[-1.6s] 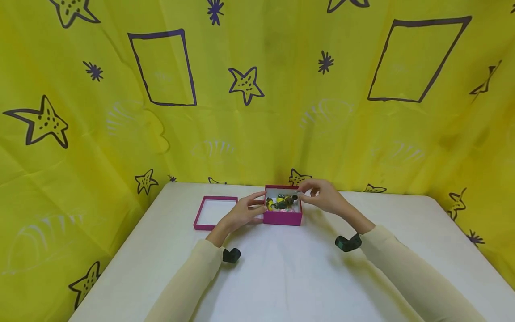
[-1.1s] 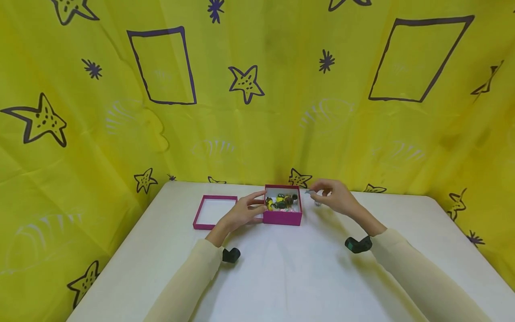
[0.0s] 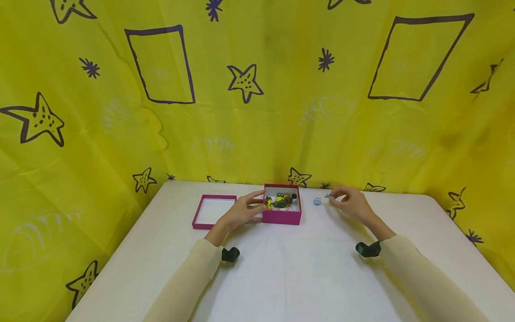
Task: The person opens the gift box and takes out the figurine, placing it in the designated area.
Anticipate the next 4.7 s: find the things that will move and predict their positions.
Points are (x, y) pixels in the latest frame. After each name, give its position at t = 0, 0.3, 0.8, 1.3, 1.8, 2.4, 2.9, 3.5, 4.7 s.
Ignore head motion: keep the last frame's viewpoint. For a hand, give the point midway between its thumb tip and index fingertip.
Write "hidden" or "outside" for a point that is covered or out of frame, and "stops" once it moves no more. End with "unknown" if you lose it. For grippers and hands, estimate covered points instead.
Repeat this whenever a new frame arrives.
right hand: (334, 199) (333, 201) (331, 202) (330, 201) (330, 202) (330, 202) (332, 203) (334, 202) (325, 192)

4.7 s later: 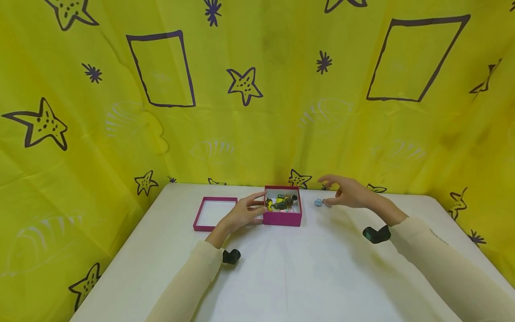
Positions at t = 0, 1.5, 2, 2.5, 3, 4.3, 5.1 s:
right hand: (325, 193) (296, 195) (291, 200) stops

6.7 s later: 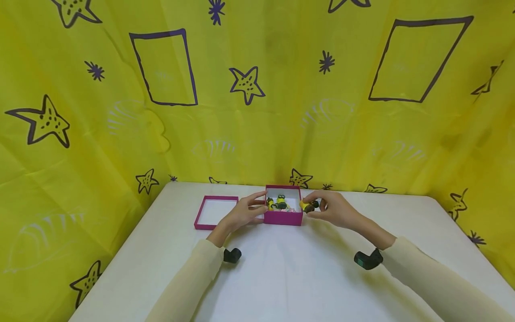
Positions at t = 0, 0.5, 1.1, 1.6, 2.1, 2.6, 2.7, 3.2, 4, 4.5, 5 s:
yellow minion figurine with orange top: (309, 206) (318, 216) (320, 231) (317, 237) stops
right hand: (309, 211) (321, 222) (322, 234) (318, 240) (318, 243) (319, 244) (319, 244) (319, 245) (324, 236) (325, 225) (321, 217)

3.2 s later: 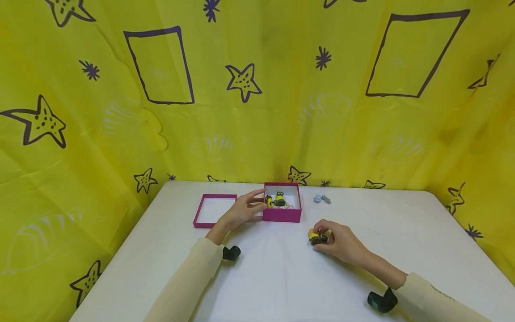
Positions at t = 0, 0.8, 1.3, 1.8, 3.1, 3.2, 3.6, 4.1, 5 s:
right hand: (318, 242) (323, 232) (323, 222) (320, 214) (292, 192) (290, 191) (287, 190) (283, 193) (281, 199)

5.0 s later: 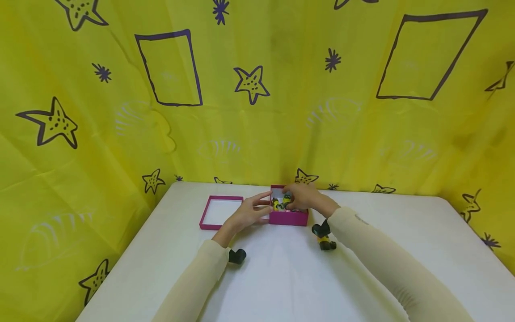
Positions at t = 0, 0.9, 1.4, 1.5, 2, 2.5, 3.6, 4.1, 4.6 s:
yellow and green minion figurine with goggles: (287, 199) (288, 199) (288, 199) (288, 199) (287, 196) (287, 194) (291, 193) (295, 195) (300, 203)
right hand: (288, 202) (288, 203) (288, 202) (288, 202) (288, 201) (289, 197) (293, 197) (297, 199) (301, 207)

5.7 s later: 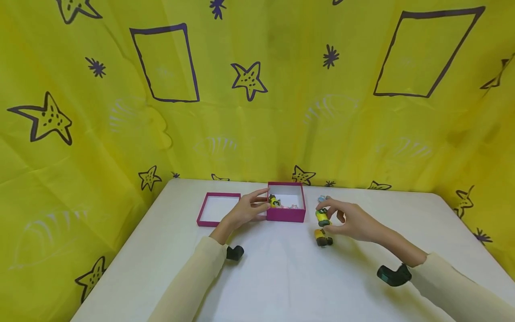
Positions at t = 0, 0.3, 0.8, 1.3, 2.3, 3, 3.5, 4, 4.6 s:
yellow and green minion figurine with goggles: (323, 217) (329, 223) (337, 230) (337, 233) (336, 236) stops
right hand: (324, 221) (332, 226) (340, 234) (341, 236) (338, 238) (338, 238) (340, 237) (344, 230) (339, 221)

